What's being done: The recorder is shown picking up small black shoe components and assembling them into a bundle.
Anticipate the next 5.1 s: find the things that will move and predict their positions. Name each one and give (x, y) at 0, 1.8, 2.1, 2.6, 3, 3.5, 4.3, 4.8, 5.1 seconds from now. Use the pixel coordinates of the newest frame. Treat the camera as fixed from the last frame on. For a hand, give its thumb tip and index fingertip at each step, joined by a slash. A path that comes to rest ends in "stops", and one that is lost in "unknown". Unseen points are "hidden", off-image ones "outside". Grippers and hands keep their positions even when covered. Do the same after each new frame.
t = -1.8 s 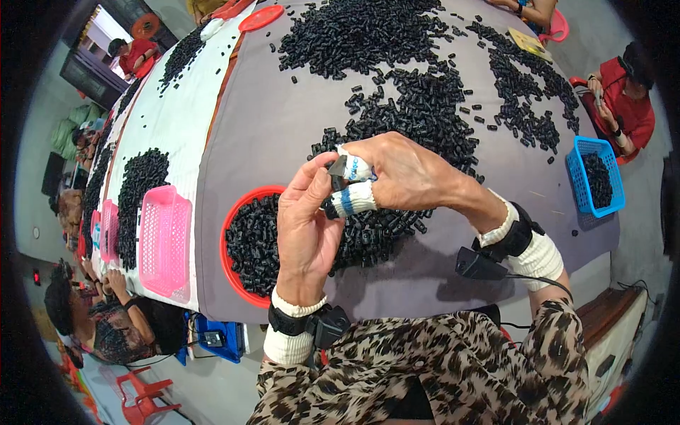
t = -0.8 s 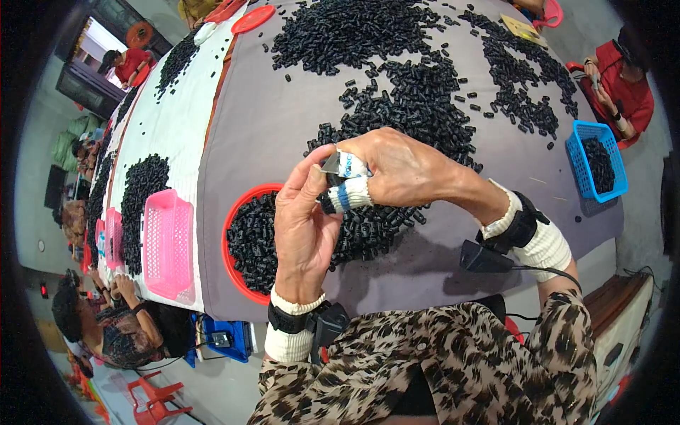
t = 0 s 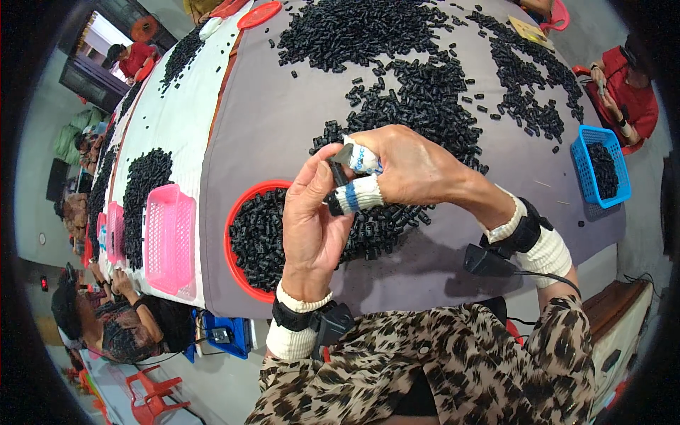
small blade with tape-wrapped handle: (355, 157) (359, 167) (359, 169) (362, 161) (364, 162) (362, 168) (365, 168) (361, 172) (363, 159)
small black plastic cylinder: (337, 171) (347, 181) (346, 181) (348, 176) (348, 178) (349, 181) (352, 182) (349, 184) (345, 176)
left hand: (309, 167)/(328, 144) (329, 169)/(342, 153) (330, 167)/(342, 152) (320, 175)/(339, 152) (325, 171)/(345, 151) (327, 173)/(344, 153) (329, 172)/(345, 155) (332, 173)/(342, 154) (319, 169)/(342, 150)
right hand: (342, 197)/(357, 175) (353, 199)/(363, 184) (348, 204)/(356, 187) (355, 200)/(362, 179) (354, 205)/(368, 180) (352, 207)/(366, 183) (356, 205)/(366, 182) (357, 202)/(362, 185) (350, 200)/(366, 176)

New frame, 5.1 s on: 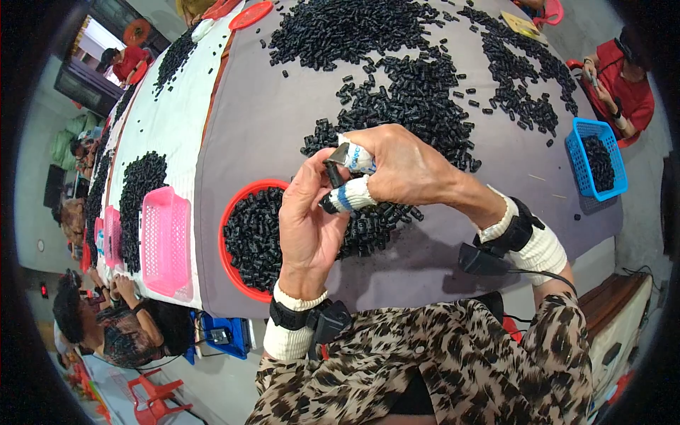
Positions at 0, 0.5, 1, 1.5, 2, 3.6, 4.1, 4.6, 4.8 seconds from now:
small blade with tape-wrapped handle: (351, 156) (352, 156) (349, 164) (351, 169) (357, 160) (342, 170) (354, 163) (378, 145) (396, 143)
small black plastic cylinder: (334, 173) (336, 172) (337, 180) (339, 184) (343, 173) (326, 185) (302, 185) (247, 221) hidden
left hand: (307, 167)/(329, 148) (313, 166)/(333, 146) (310, 171)/(330, 154) (319, 172)/(332, 154) (318, 174)/(334, 155) (306, 177)/(322, 160) (285, 183)/(303, 162) (232, 220)/(241, 204) (232, 228)/(233, 216)
right hand: (338, 198)/(355, 173) (344, 193)/(350, 171) (337, 205)/(353, 177) (349, 197)/(353, 182) (346, 197)/(356, 175) (335, 200)/(343, 181) (339, 197)/(358, 178) (358, 177)/(386, 168) (381, 170)/(402, 168)

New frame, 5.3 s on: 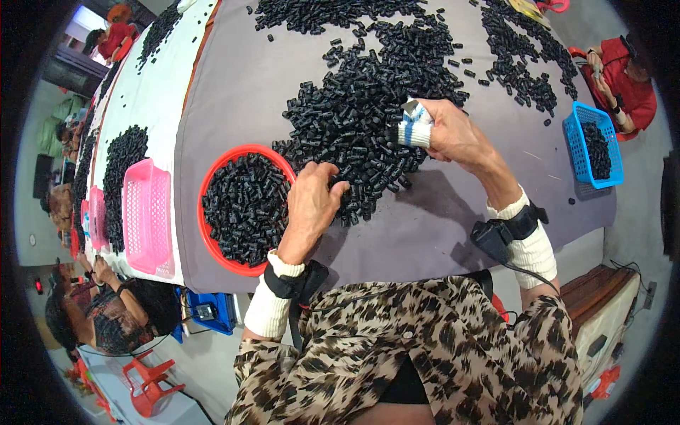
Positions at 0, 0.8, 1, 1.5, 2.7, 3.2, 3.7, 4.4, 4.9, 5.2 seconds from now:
small blade with tape-wrapped handle: (415, 110) (350, 117) (340, 114) (312, 83) (325, 101) (324, 102) (317, 113) (321, 118) (329, 109) (329, 115)
small black plastic cylinder: hidden (298, 147) (293, 143) (254, 121) (297, 117) (292, 122) (299, 128) (305, 133) stops
left hand: (340, 183)/(331, 172) (290, 155)/(284, 123) (280, 153)/(278, 122) (235, 129)/(253, 108) (275, 114)/(296, 100) (264, 120)/(286, 103) (270, 121)/(293, 106) (281, 124)/(301, 106) stops
right hand: (405, 133)/(415, 138) (324, 153)/(326, 135) (316, 149)/(317, 134) (282, 132)/(282, 90) (303, 130)/(298, 95) (309, 147)/(331, 119) (304, 157)/(322, 134) (308, 153)/(322, 127) (311, 160)/(325, 134) (314, 165)/(329, 142)

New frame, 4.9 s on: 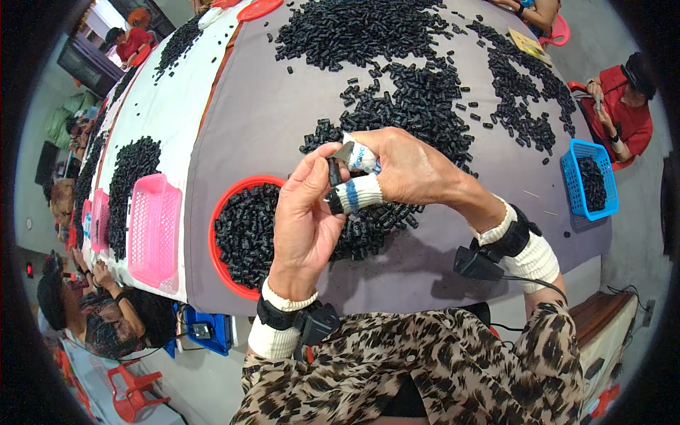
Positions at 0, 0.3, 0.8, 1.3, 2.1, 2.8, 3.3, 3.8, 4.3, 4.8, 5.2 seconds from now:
small blade with tape-wrapped handle: (355, 155) (355, 161) (352, 165) (351, 162) (339, 159) (379, 150) (417, 158) (412, 162) (354, 148) (331, 141) (326, 142)
small black plastic cylinder: hidden hidden hidden hidden hidden hidden hidden (372, 191) (299, 168) (297, 166) (298, 163)
left hand: (310, 161)/(330, 145) (313, 163)/(334, 148) (319, 169)/(335, 152) (318, 164)/(335, 147) (304, 167)/(318, 152) (230, 220)/(223, 209) (384, 219)/(379, 208) (371, 198)/(366, 191) (278, 169)/(293, 147) (275, 168)/(291, 141) (294, 168)/(297, 141)
right hand: (338, 200)/(348, 176) (341, 205)/(352, 184) (340, 206)/(351, 188) (337, 202)/(349, 187) (324, 201)/(341, 184) (363, 179)/(383, 176) (413, 180)/(418, 183) (400, 183)/(411, 184) (332, 183)/(345, 172) (309, 187)/(326, 162) (310, 189)/(326, 163)

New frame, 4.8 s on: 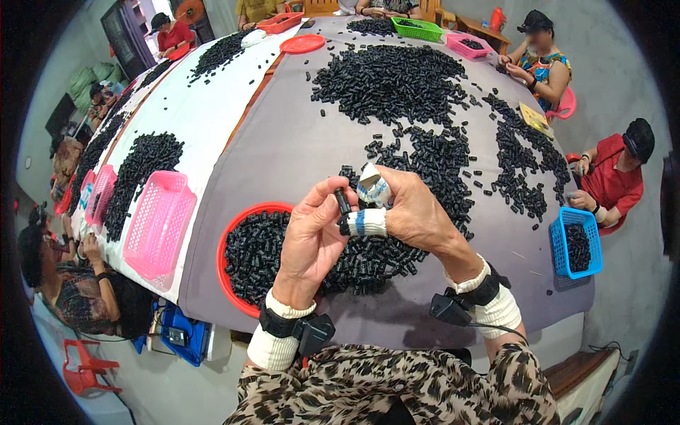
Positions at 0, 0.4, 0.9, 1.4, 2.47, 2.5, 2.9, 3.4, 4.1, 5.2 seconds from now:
small blade with tape-wrapped handle: (373, 187) (369, 187) (373, 186) (372, 193) (371, 200) (371, 200) (377, 197) (376, 200) (380, 196) (399, 194)
small black plastic cylinder: (342, 201) (344, 198) (347, 200) (355, 204) (358, 209) (359, 209) (362, 205) (363, 208) (369, 205) hidden
left hand: (325, 198)/(340, 179) (341, 201)/(346, 181) (335, 194)/(349, 178) (340, 195)/(353, 181) (345, 198)/(358, 184) (346, 197)/(358, 184) (347, 195)/(361, 183) (346, 197)/(360, 186) (358, 200)/(365, 187) (271, 223)/(265, 213)
right hand: (349, 219)/(364, 203) (350, 221)/(364, 203) (353, 217)/(365, 204) (357, 226)/(368, 210) (356, 227)/(369, 214) (355, 227)/(369, 213) (360, 228)/(370, 213) (360, 230)/(373, 214) (363, 227)/(373, 213) (384, 214)/(396, 216)

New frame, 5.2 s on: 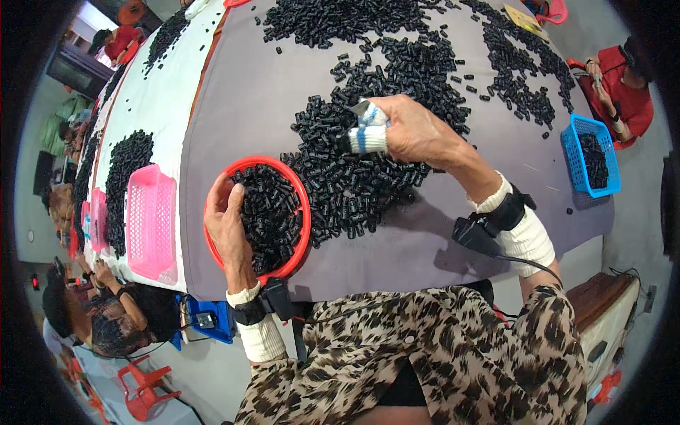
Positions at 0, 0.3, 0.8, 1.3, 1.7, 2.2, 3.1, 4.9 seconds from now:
small blade with tape-wrapped handle: (368, 113) (396, 114) (403, 123) (335, 122) (322, 118) (310, 110) (318, 105) (322, 119)
small black plastic cylinder: hidden hidden (371, 170) (306, 142) (294, 140) (285, 130) (296, 128) (306, 136)
left hand: (236, 184)/(230, 175) (350, 190)/(345, 180) (363, 167)/(363, 167) (288, 142)/(300, 119) (279, 139)/(294, 114) (260, 131)/(279, 102) (277, 122)/(293, 100) (279, 125)/(301, 107)
right hand: (353, 141)/(371, 140) (389, 137)/(395, 141) (407, 145)/(403, 149) (312, 170)/(330, 146) (301, 169)/(319, 142) (293, 162)/(310, 138) (301, 158)/(315, 133) (309, 167)/(315, 140)

